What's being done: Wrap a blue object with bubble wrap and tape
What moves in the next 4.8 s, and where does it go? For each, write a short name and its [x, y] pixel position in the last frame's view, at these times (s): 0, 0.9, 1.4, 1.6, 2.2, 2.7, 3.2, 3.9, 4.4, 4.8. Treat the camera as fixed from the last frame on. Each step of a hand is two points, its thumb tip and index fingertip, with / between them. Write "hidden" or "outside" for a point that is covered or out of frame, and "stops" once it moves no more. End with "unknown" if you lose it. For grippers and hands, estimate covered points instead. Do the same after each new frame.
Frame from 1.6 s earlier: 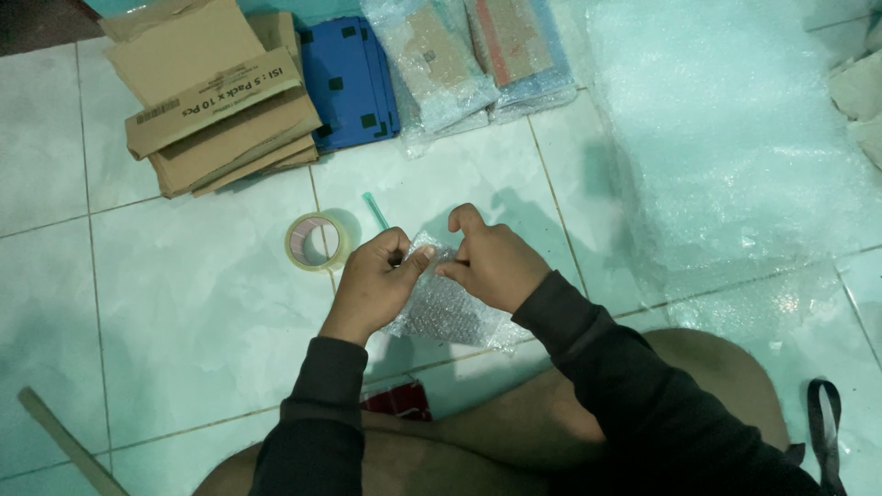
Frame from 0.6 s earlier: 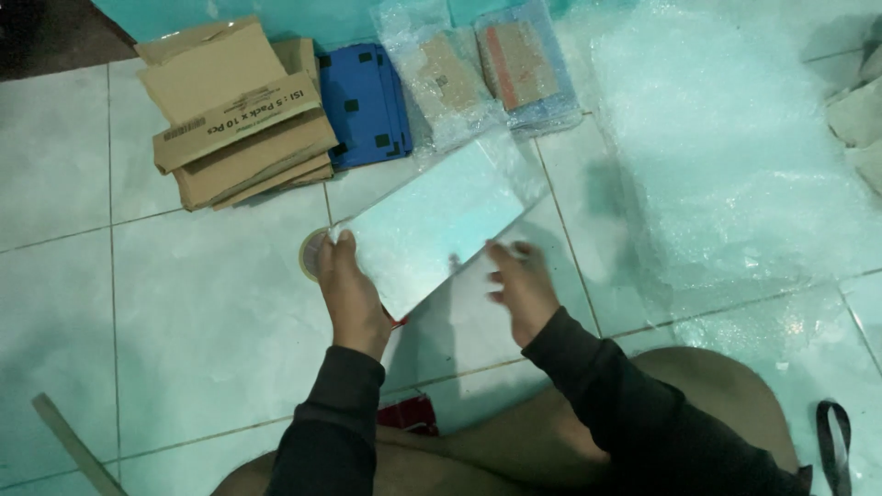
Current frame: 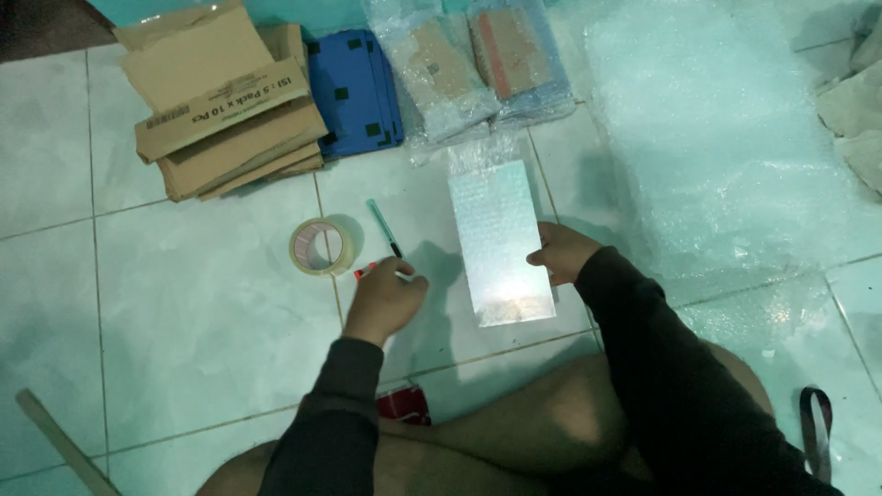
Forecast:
red tape dispenser: [365, 273] [426, 276] [424, 241] [435, 241] [415, 229] [415, 228] [412, 227] [412, 225] [412, 227] [412, 233]
left hand: [422, 288]/[411, 278] [434, 281]/[423, 274] [444, 280]/[404, 219] [446, 278]/[412, 213] [436, 272]/[388, 202] [438, 267]/[387, 202] [435, 270]/[385, 202] [437, 266]/[382, 198] [435, 270]/[386, 201] [431, 251]/[386, 202]
right hand: [536, 259]/[533, 232] [432, 310]/[449, 291] [437, 261]/[443, 259] [449, 248]/[445, 257] [446, 260]/[443, 275] [446, 257]/[442, 270] [444, 262]/[444, 278] [443, 256]/[444, 276] [443, 263]/[443, 278] [438, 268]/[444, 278]

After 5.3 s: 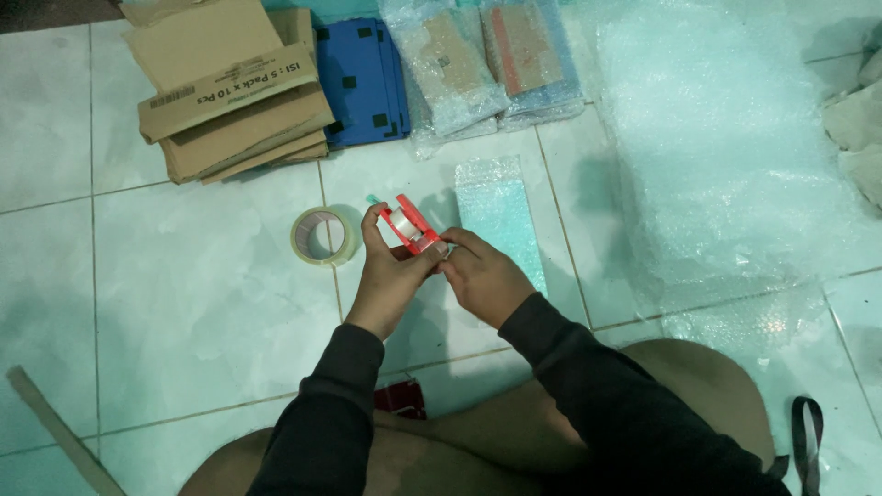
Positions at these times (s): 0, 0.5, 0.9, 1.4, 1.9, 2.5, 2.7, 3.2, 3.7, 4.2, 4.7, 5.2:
flat bubble-wrapped package: [500, 234] [499, 245] [496, 247] [468, 285] [483, 284] [461, 305] [453, 303] [488, 335] [488, 318] [474, 325] [484, 323] [487, 309]
red tape dispenser: [412, 227] [381, 266] [377, 269] [368, 275] stops
left hand: [446, 244]/[386, 204] [408, 297]/[361, 252] [425, 275]/[363, 253] [455, 242]/[461, 242] [463, 254]/[473, 247] [416, 257]/[431, 275] [390, 297]/[433, 296] [445, 307]/[477, 326] [474, 300]/[484, 274] [467, 296]/[477, 272] [472, 288]/[471, 261] [450, 277]/[462, 240]
right hand: [438, 262]/[451, 267] [505, 254]/[551, 215] [499, 246]/[533, 196] [491, 275]/[506, 169] [497, 255]/[527, 152] [517, 259]/[499, 234] [540, 273]/[585, 146] [488, 309]/[504, 173] [481, 308]/[521, 156] [466, 315]/[504, 165] [492, 321]/[527, 151] [509, 263]/[541, 143]

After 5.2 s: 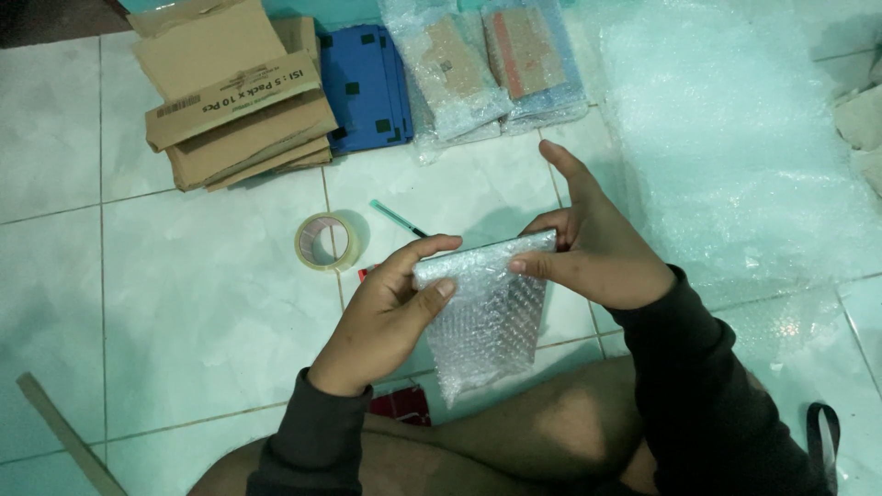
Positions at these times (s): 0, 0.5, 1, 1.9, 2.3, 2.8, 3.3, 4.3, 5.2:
flat bubble-wrapped package: [487, 314] [469, 306] [453, 281] [463, 272] [459, 275] [461, 275] [439, 274] [494, 259] [501, 243]
red tape dispenser: [367, 277] hidden hidden hidden hidden hidden hidden [390, 295] [435, 235]
left hand: [450, 281]/[463, 244] [430, 277]/[446, 266] [422, 274]/[435, 248] [434, 272]/[452, 253] [431, 272]/[451, 254] [432, 278]/[453, 261] [396, 266]/[404, 231] [397, 272]/[372, 267] [450, 279]/[407, 209]
right hand: [510, 267]/[541, 146] [553, 219]/[554, 227] [464, 277]/[457, 289] [463, 265]/[455, 287] [454, 266]/[453, 302] [451, 272]/[459, 302] [448, 304]/[482, 308] [500, 238]/[521, 216] [433, 278]/[454, 254]

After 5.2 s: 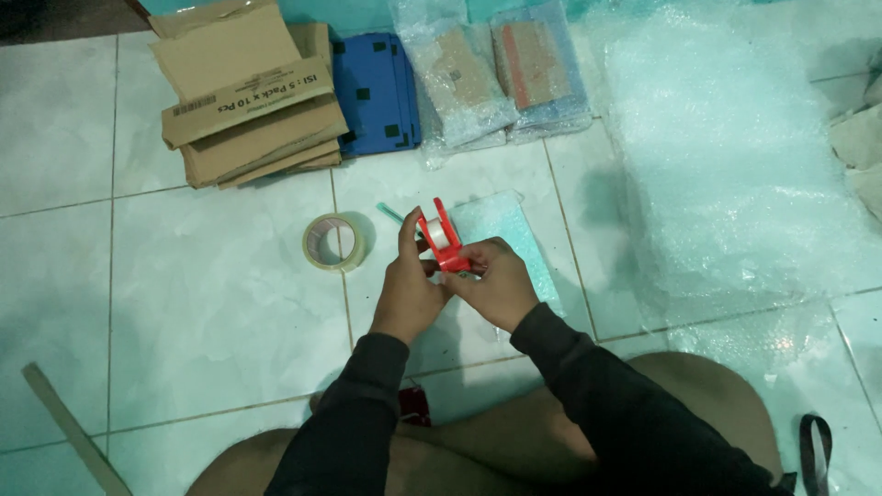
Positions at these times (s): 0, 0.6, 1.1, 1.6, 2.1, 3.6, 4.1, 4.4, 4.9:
flat bubble-wrapped package: [510, 248] [510, 248] [510, 248] [510, 248] [510, 248] [488, 255] [457, 289] [461, 288] [464, 291]
red tape dispenser: [442, 237] [437, 236] [425, 233] [425, 235] [426, 238] [383, 305] stops
left hand: [456, 280]/[416, 211] [465, 275]/[418, 203] [452, 270]/[404, 195] [453, 269]/[401, 197] [457, 271]/[402, 198] [412, 238]/[375, 209] [402, 245]/[407, 255] [427, 245]/[427, 259] [444, 255]/[438, 282]
right hand: [439, 279]/[460, 256] [461, 253]/[454, 260] [458, 260]/[458, 273] [458, 257]/[455, 274] [455, 262]/[457, 278] [527, 251]/[536, 190] [503, 243]/[501, 220] [482, 262]/[474, 251] [471, 275]/[487, 233]

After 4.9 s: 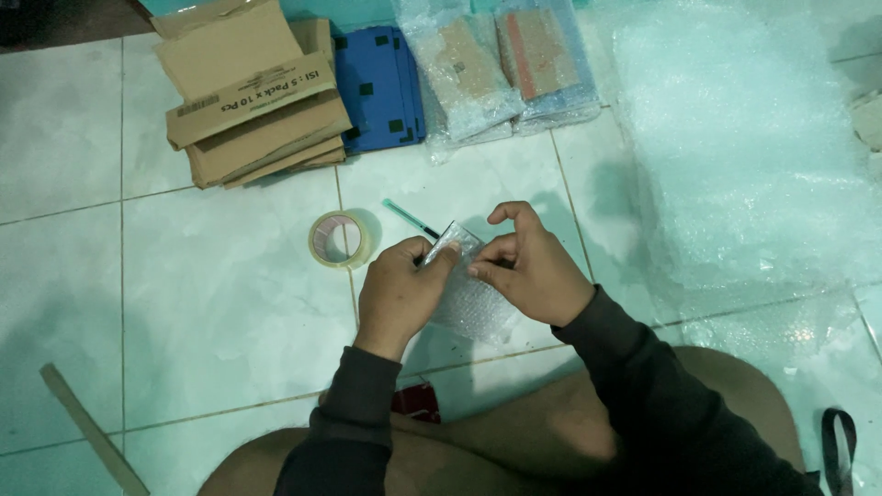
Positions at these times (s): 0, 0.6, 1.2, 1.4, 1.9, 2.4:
flat bubble-wrapped package: [469, 285] [469, 288] [471, 298] [474, 298] [467, 296] [493, 292]
left hand: [446, 249]/[442, 277] [456, 255]/[448, 282] [460, 260]/[449, 285] [454, 261]/[443, 286] [451, 250]/[439, 274] [453, 245]/[446, 249]
right hand: [475, 269]/[491, 226] [477, 266]/[491, 226] [478, 272]/[485, 230] [477, 270]/[494, 226] [463, 276]/[472, 231] [486, 231]/[482, 234]

